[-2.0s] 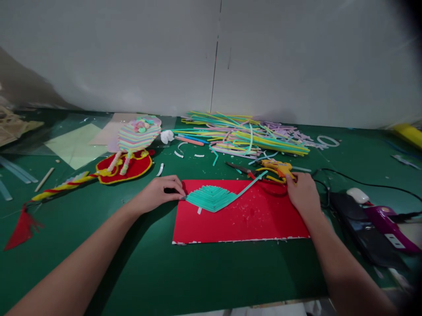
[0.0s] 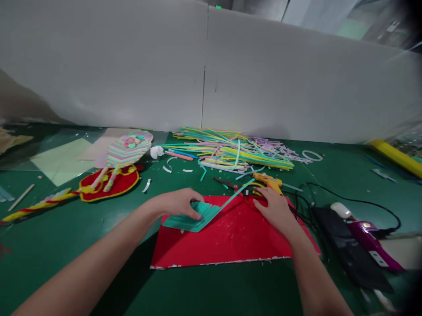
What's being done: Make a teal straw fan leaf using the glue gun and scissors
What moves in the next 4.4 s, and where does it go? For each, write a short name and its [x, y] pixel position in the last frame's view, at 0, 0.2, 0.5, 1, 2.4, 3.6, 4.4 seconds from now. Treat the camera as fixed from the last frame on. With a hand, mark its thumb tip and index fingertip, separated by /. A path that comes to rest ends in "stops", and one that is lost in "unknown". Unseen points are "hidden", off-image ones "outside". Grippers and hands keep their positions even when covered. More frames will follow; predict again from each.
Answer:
teal fan-shaped leaf: [194, 217] [195, 213] [193, 205] [188, 200] [188, 212] [189, 206] [195, 212]
red and yellow scissors: [244, 190] [246, 191] [258, 187] [266, 218] [248, 227] [248, 209] [244, 218]
short teal pipe cleaner piece: [237, 193] [240, 181] [231, 173] [227, 165] [227, 179] [209, 182] [209, 182]
left hand: [201, 219]/[201, 214] [200, 216]/[198, 212] [198, 207]/[194, 204] [197, 196]/[191, 198] [201, 207]/[190, 210] [202, 200]/[197, 201] [207, 207]/[201, 205]
right hand: [257, 197]/[255, 189] [253, 201]/[250, 191] [256, 193]/[259, 187] [267, 220]/[264, 225] [245, 235]/[264, 238] [253, 206]/[254, 202] [224, 205]/[226, 212]

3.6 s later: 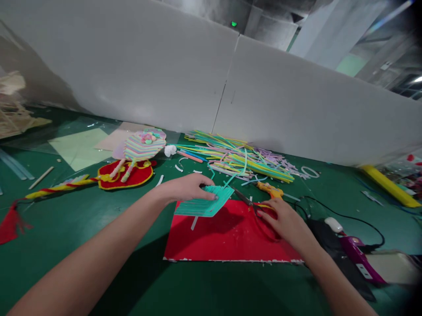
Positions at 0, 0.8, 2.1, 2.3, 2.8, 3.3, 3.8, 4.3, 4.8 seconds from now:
teal fan-shaped leaf: [205, 202] [209, 208] [206, 216] stops
red and yellow scissors: [257, 211] [266, 211] stops
short teal pipe cleaner piece: [230, 181] [230, 181] [224, 186] [222, 188] [216, 208] [208, 236] [213, 201] [205, 184] [205, 184]
left hand: [218, 198]/[211, 199] [221, 205]/[214, 203] [198, 186]/[204, 186] [199, 185]/[205, 184] [194, 202]/[198, 201] [191, 234]/[191, 238] [173, 213]/[176, 209] [174, 214]/[180, 206] [172, 214]/[180, 204]
right hand: [258, 210]/[258, 207] [235, 205]/[234, 213] [233, 186]/[227, 184] [228, 181]/[225, 184] [219, 225]/[216, 226] [218, 237]/[216, 232] [233, 206]/[231, 207] [254, 169]/[251, 168] [249, 168]/[248, 167]

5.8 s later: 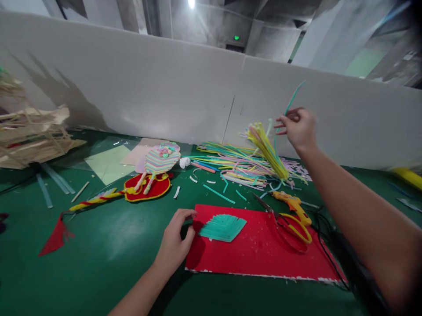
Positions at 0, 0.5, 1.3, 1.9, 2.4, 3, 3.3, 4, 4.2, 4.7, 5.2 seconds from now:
long teal pipe cleaner: hidden hidden [247, 168] [190, 187] [248, 239] [225, 234] [256, 246] [257, 265] [271, 250] stops
bundle of yellow and teal pipe cleaners: [268, 152] [270, 149] [251, 171] [252, 170] [252, 174] stops
left hand: [189, 224]/[198, 216] [192, 225]/[199, 217] [224, 172]/[230, 176] [151, 211]/[157, 207] [184, 235]/[187, 241] [204, 271]/[209, 271] [197, 255]/[206, 247] [214, 254]/[215, 259] [223, 259]/[224, 261] [211, 263]/[213, 264] [210, 268]/[216, 272]
right hand: [280, 119]/[281, 115] [266, 125]/[262, 125] [240, 177]/[233, 176] [244, 183]/[241, 175] unknown

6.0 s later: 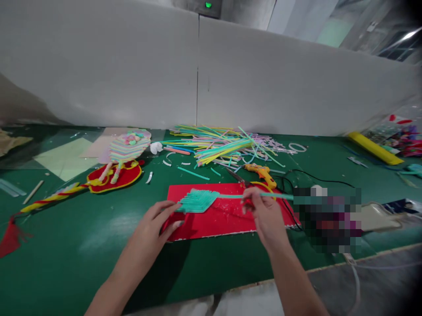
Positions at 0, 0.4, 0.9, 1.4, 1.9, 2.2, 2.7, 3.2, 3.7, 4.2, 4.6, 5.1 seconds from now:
long teal pipe cleaner: [264, 195] [237, 191] [221, 213] [218, 216] [218, 217] [219, 217] [219, 215] [217, 215] [217, 214] [217, 208] [209, 200] [208, 203]
left hand: [178, 219]/[182, 208] [182, 215]/[185, 195] [174, 205]/[185, 193] [202, 251]/[200, 219] [203, 244]/[197, 216] [203, 241]/[197, 214] stops
right hand: [254, 189]/[245, 200] [242, 195]/[236, 191] [223, 217]/[215, 212] [218, 221]/[211, 217] [217, 220]/[210, 217] [217, 221]/[210, 216] [215, 219]/[209, 215] [210, 217]/[207, 216] [209, 215]/[204, 214] [207, 215]/[202, 215] [207, 216]/[201, 214] [219, 207]/[210, 205]

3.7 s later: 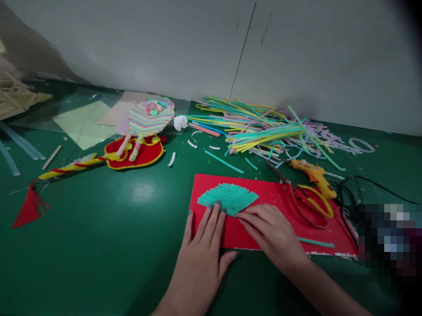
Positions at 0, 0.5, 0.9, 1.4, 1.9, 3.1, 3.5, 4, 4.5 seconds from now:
teal fan-shaped leaf: [228, 197] [228, 197] [228, 197] [228, 197] [228, 197] [228, 197] [228, 197] [235, 199] [242, 161]
yellow-orange glue gun: [315, 174] [315, 174] [315, 174] [315, 174] [315, 174] [315, 174] [311, 169] [336, 163] [335, 156]
long teal pipe cleaner: [264, 226] [264, 218] [251, 204] [250, 207] [254, 204] [252, 212] stops
right hand: [245, 221]/[237, 217] [244, 221]/[235, 217] [244, 222]/[234, 216] [259, 213]/[247, 208] [269, 199]/[261, 198] [332, 176]/[331, 177] [318, 175]/[317, 179] [341, 171]/[338, 174] [309, 171]/[330, 168]

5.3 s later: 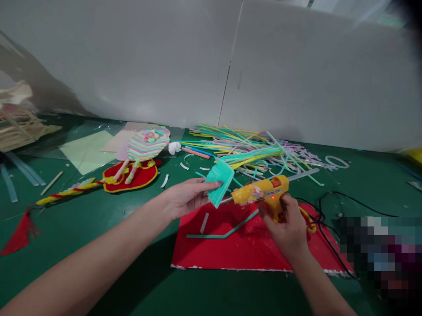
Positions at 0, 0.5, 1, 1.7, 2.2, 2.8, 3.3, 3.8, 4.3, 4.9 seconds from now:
teal fan-shaped leaf: [219, 183] [219, 182] [221, 183] [222, 183] [223, 185] [224, 185] [225, 186] [226, 188] [222, 184] [213, 172]
yellow-orange glue gun: [266, 192] [266, 192] [269, 190] [277, 187] [282, 185] [290, 184] [291, 182] [292, 181] [287, 182] [276, 187]
left hand: [219, 185]/[223, 184] [218, 184]/[222, 183] [219, 186]/[223, 183] [221, 188]/[225, 184] [221, 189]/[226, 184] [224, 192]/[227, 186] [224, 194]/[226, 187] [227, 195]/[228, 188] [221, 187]/[219, 183] [213, 175]/[212, 175]
right hand: [260, 208]/[273, 197] [263, 207]/[274, 197] [265, 207]/[277, 196] [270, 203]/[284, 196] [274, 200]/[288, 194] [278, 199]/[294, 194] [279, 197]/[294, 193] [280, 196]/[297, 191] [281, 194]/[289, 189] [280, 202]/[272, 207]

